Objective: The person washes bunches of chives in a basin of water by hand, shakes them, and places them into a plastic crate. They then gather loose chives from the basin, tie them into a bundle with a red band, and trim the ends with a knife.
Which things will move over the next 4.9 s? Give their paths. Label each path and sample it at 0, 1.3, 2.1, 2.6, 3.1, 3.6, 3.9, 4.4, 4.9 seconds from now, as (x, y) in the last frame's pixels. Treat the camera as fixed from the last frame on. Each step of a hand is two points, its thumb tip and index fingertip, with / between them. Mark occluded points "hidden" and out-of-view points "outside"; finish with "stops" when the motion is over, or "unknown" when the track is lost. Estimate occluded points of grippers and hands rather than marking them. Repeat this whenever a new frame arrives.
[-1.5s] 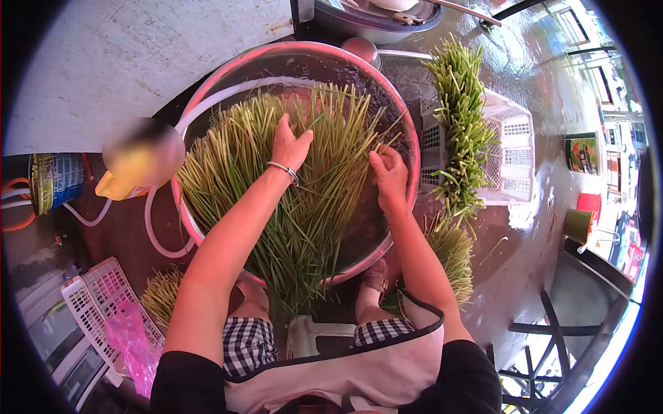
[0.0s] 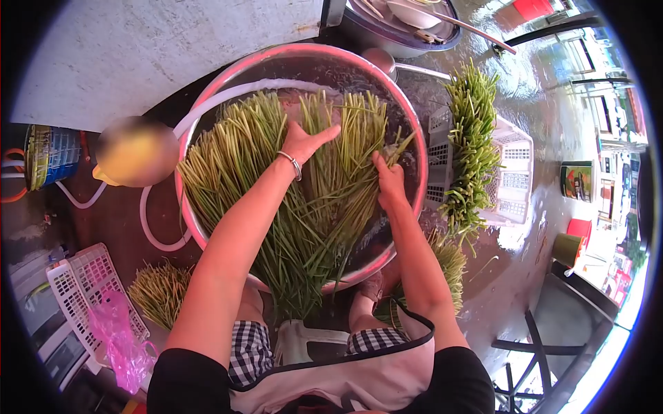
bunch of green chives: (340, 176) (338, 172) (340, 180) (333, 172) (337, 172) (364, 141) (355, 148) (355, 148) (352, 153)
left hand: (329, 131)/(302, 115) (336, 152)/(333, 137) (328, 147)/(317, 142) (322, 133)/(298, 128) (345, 140)/(342, 127) (343, 137)/(356, 123) (338, 153)/(343, 141) (350, 153)/(348, 128) (344, 142)/(343, 129)
right hand: (375, 154)/(369, 155) (353, 156)/(353, 145) (377, 149)/(377, 146) (352, 134)/(366, 121) (363, 124)/(351, 126) (368, 133)/(366, 118) (356, 150)/(359, 137) stops

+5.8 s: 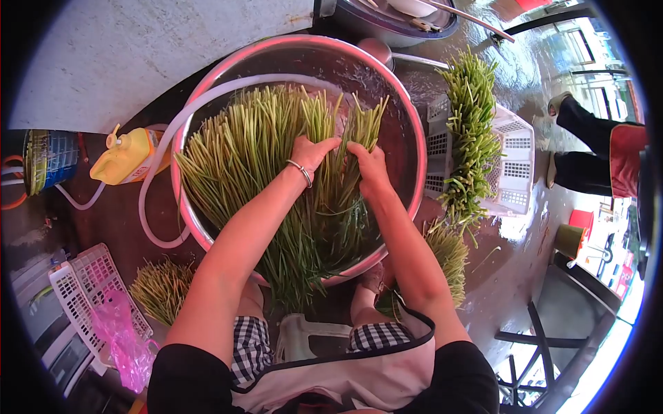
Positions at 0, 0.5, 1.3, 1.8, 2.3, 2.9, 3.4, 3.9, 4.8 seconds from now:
bunch of green chives: (342, 174) (338, 180) (348, 173) (347, 180) (361, 148) (359, 125) (396, 120) (378, 134) (551, 153)
left hand: (338, 138)/(328, 139) (334, 133)/(326, 129) (338, 150)/(347, 136) (336, 150)/(334, 139) (349, 142)/(349, 129) (379, 148)/(373, 114) (371, 133)/(354, 93) (302, 162)/(301, 154) (295, 167)/(286, 160)
right hand: (348, 145)/(347, 144) (334, 164)/(339, 151) (348, 161)/(352, 147) (352, 163)/(354, 149) (356, 144)/(365, 125) (369, 119)/(371, 74) (376, 140)/(378, 127) (364, 138)/(379, 132) (546, 177)/(555, 154)

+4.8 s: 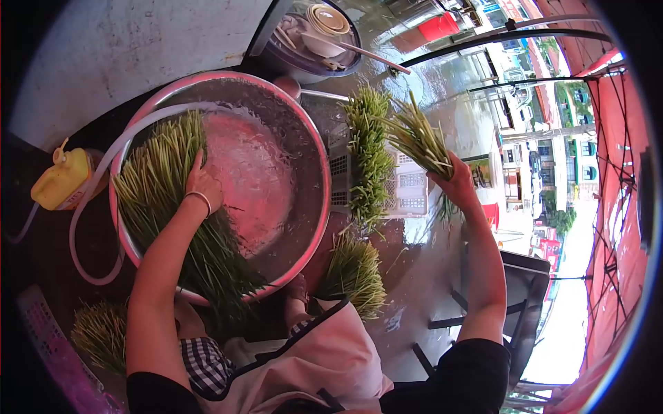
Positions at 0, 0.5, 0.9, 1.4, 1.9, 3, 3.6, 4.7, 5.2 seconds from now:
bunch of green chives: (433, 155) (378, 140) (382, 146) stops
small chive scrap: hidden hidden hidden hidden hidden (417, 139) (468, 176) hidden hidden
left hand: (219, 192)/(210, 186) (225, 192)/(215, 182) (226, 193)/(221, 187) stops
right hand: (431, 174)/(437, 155) (392, 155)/(396, 138) (384, 164)/(387, 147) (387, 164)/(399, 139) (405, 151)/(412, 145) (421, 139)/(418, 138) (478, 179)/(476, 175) (406, 138)/(410, 128) (405, 131)/(407, 127)

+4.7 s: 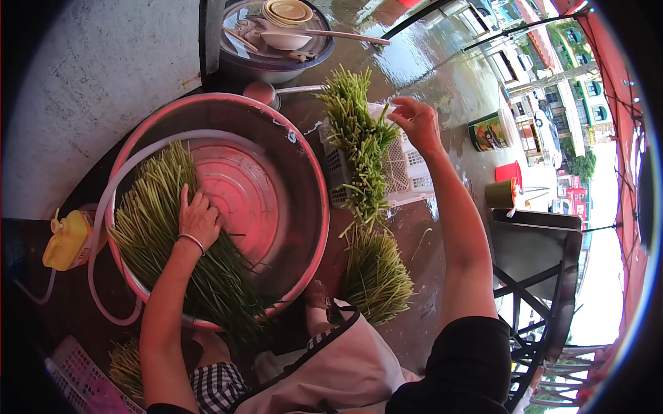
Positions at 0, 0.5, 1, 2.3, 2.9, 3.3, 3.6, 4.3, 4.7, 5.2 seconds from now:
bunch of green chives: hidden hidden hidden (205, 217) (240, 208) (237, 214) (220, 227) (245, 211) stops
left hand: (218, 220)/(213, 216) (220, 219)/(214, 214) (219, 220)/(214, 214) (166, 210)/(152, 178) (157, 216)/(145, 194) (170, 207)/(172, 189) (189, 193)/(188, 169) (179, 194)/(172, 167) (243, 168)/(229, 161) (186, 164)/(192, 166)
right hand: (393, 116)/(395, 103) (390, 108)/(392, 103) (414, 88)/(413, 85) (179, 194)/(186, 183) (243, 187)/(240, 175) (239, 170)/(235, 174) (201, 197)/(199, 196) (247, 194)/(244, 183) (241, 191)/(234, 190) (243, 182)/(248, 168)

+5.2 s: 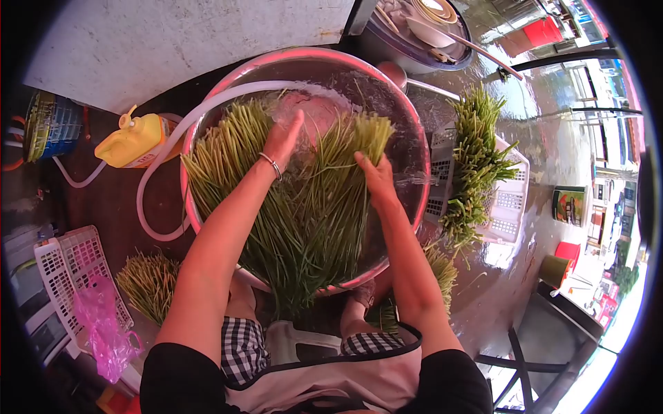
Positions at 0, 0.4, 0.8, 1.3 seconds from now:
bunch of green chives: (342, 188) (332, 192) (332, 192) (326, 194)
left hand: (303, 113)/(305, 118) (311, 151)/(281, 135) (292, 132)/(301, 134) (307, 139)/(293, 134)
right hand: (356, 155)/(363, 143) (374, 159)/(380, 146) (394, 147)/(380, 145) (358, 143)/(364, 137)

